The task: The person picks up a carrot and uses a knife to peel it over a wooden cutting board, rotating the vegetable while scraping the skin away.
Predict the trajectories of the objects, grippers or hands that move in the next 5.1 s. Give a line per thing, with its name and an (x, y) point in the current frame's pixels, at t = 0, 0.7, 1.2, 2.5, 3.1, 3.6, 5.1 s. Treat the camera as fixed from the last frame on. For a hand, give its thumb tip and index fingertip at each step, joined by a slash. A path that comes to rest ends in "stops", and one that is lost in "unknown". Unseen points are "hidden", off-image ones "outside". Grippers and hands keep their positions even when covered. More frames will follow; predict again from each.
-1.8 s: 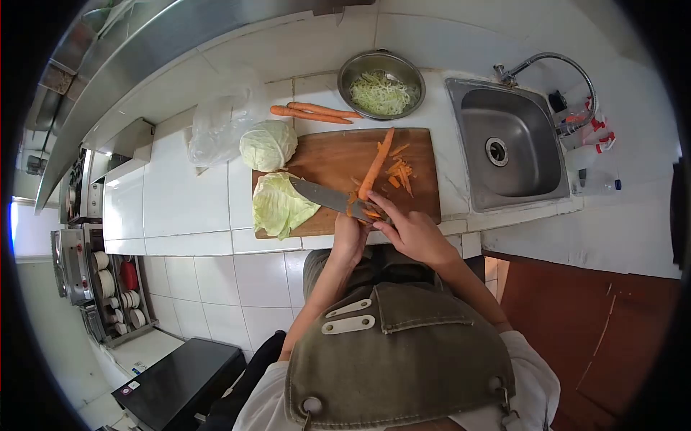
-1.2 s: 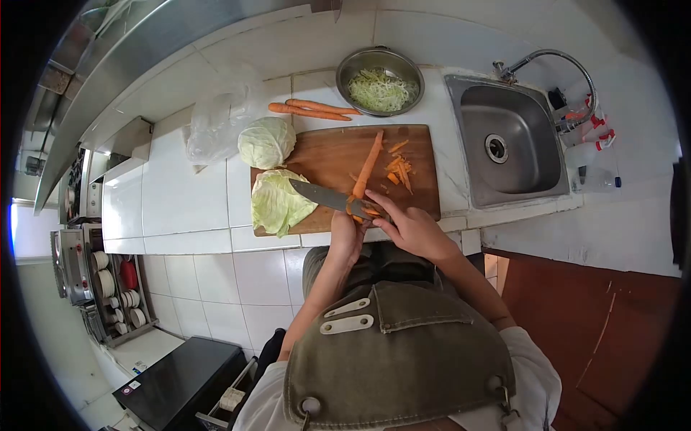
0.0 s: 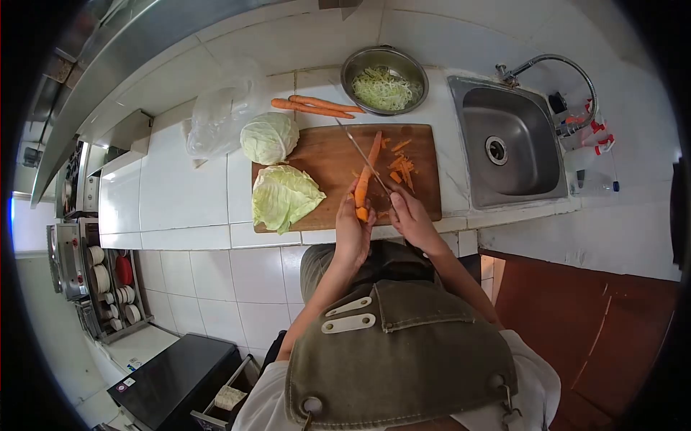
long orange carrot: (366, 176) (370, 177) (375, 179) (373, 186) (365, 184) (367, 190) (370, 199)
large kitchen knife: (365, 158) (342, 193) (345, 183) (349, 181) (345, 177) (358, 165) (365, 151)
left hand: (349, 194)/(361, 180) (355, 195)/(369, 186) (357, 197)/(372, 191) (355, 206)/(365, 193) (346, 207)/(360, 196) (350, 213)/(361, 199) (350, 226)/(363, 209)
right hand: (388, 200)/(382, 184) (381, 216)/(379, 180) (384, 210)/(379, 177) (385, 209)/(387, 177) (379, 201)/(382, 169) (387, 190)/(391, 161) (390, 171)/(394, 149)

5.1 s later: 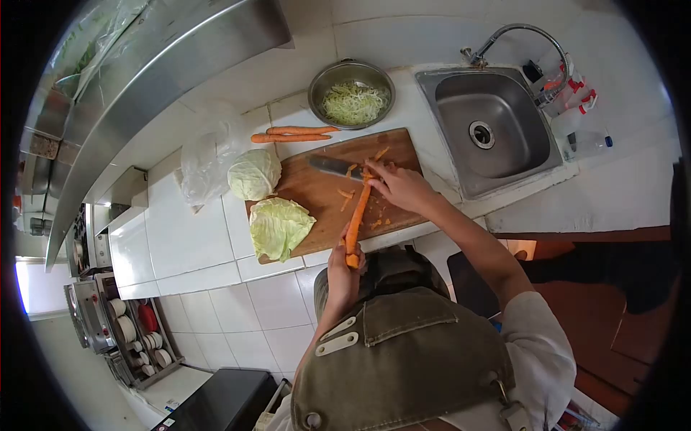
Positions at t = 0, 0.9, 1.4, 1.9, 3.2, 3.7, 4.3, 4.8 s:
long orange carrot: (357, 214) (356, 223) (353, 228) (355, 207) stops
large kitchen knife: (344, 169) (340, 181) (345, 168) (316, 241) (323, 230) (323, 227) (333, 206) (330, 209)
left hand: (342, 243)/(353, 225) (337, 247)/(348, 231) (338, 251)/(347, 233) (333, 229)/(345, 216) (340, 229)/(350, 212) stops
right hand: (372, 183)/(372, 160) (371, 196)/(378, 177) (371, 183)/(380, 168) (364, 258)/(357, 223) (368, 247)/(359, 215) (366, 244)/(363, 218) (375, 226)/(373, 201) (371, 225)/(368, 199)

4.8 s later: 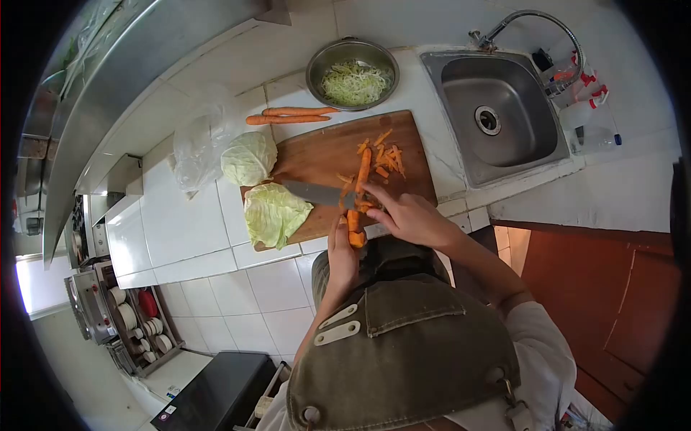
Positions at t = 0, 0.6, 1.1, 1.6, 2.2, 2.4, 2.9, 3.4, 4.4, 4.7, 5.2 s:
long orange carrot: (356, 197) (359, 199) (359, 201) (359, 207) (353, 192) (355, 193) (353, 195) (356, 197) (354, 207) (344, 208) (339, 196)
large kitchen knife: (328, 196) (339, 176) (342, 165) (352, 139) (324, 214) (330, 204) (329, 200) (341, 178) (346, 142) (356, 133) (352, 129)
left hand: (339, 220)/(348, 205) (340, 221)/(350, 203) (340, 222)/(351, 204) (337, 230)/(348, 214) (337, 218)/(352, 217) (338, 217)/(354, 219) (338, 221)/(353, 219) (341, 223)/(357, 219) (335, 233)/(351, 233) (324, 239)/(340, 242) (328, 216)/(338, 203)
right hand: (371, 214)/(368, 186) (376, 192)/(372, 166) (377, 181)/(374, 154) (377, 151)/(378, 139) (366, 231)/(360, 198) (369, 225)/(366, 192) (369, 220)/(364, 188) (373, 197)/(372, 169) (367, 152)/(375, 154) (375, 142)/(382, 142) (383, 153)/(391, 151)

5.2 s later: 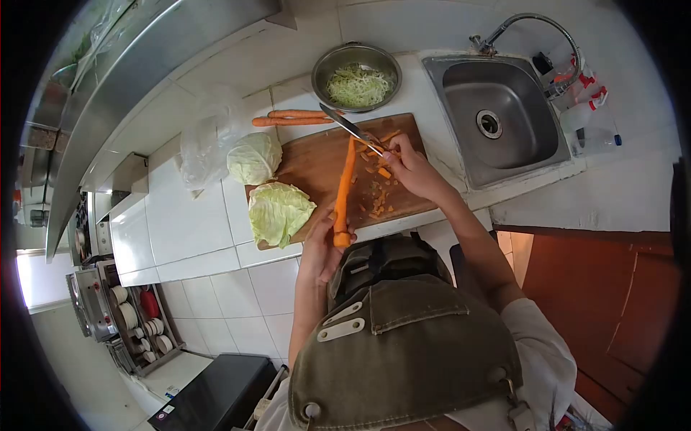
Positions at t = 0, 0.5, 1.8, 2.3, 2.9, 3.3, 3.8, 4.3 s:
long orange carrot: (342, 194) (310, 215) (342, 224) (345, 212) (354, 221) (352, 222) (352, 226) (349, 228)
large kitchen knife: (355, 130) (367, 141) (362, 131) (333, 145) (333, 188) (326, 192) stops
left hand: (331, 214)/(341, 201) (337, 207)/(336, 193) (328, 277)/(348, 191) (343, 203)/(344, 184) (352, 211)/(361, 204) (348, 212)/(357, 205) stops
right hand: (385, 153)/(393, 152) (392, 157)/(385, 151) (376, 174)/(364, 165) (368, 182)/(365, 158) (374, 209)/(368, 166) (368, 213)/(358, 175) stops

